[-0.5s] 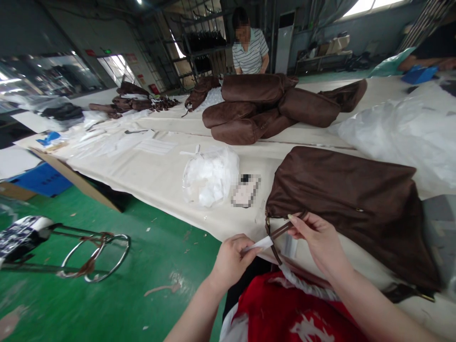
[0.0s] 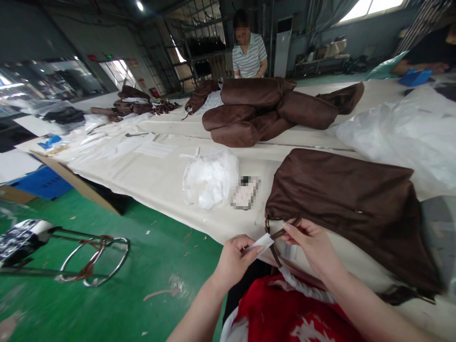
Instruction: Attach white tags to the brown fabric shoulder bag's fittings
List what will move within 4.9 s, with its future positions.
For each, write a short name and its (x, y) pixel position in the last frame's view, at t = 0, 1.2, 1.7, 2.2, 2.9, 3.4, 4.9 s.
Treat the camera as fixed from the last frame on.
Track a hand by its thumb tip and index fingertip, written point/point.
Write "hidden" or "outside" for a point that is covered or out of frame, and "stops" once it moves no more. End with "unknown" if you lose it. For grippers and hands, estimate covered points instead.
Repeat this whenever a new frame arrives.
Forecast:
long white tag strip: (261, 244) hidden hidden (262, 268) (259, 264) (259, 259) (268, 252)

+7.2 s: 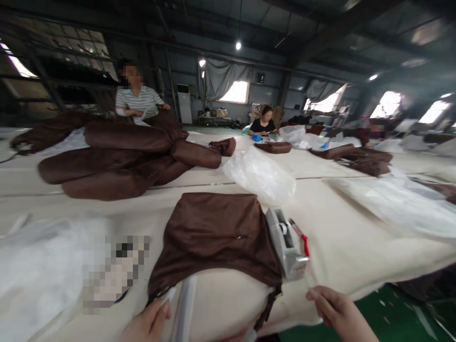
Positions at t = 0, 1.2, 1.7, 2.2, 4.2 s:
long white tag strip: (167, 300) outside outside outside (171, 341)
left hand: (163, 302)/(170, 314) (170, 308)/(166, 328) (174, 321)/outside outside (119, 313)/(124, 338)
right hand: (307, 288)/(306, 300) (167, 320)/(174, 332) (176, 319)/(182, 331) (168, 334)/outside (175, 332)/(179, 341)

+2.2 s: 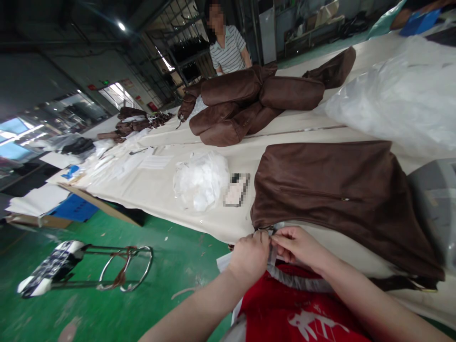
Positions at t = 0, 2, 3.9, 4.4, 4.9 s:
brown fabric shoulder bag: (333, 192) (333, 192) (333, 192) (308, 194) (310, 194)
long white tag strip: (269, 249) (268, 242) (258, 262) stops
left hand: (264, 244)/(266, 243) (239, 211)/(242, 225) (250, 199)/(251, 208) stops

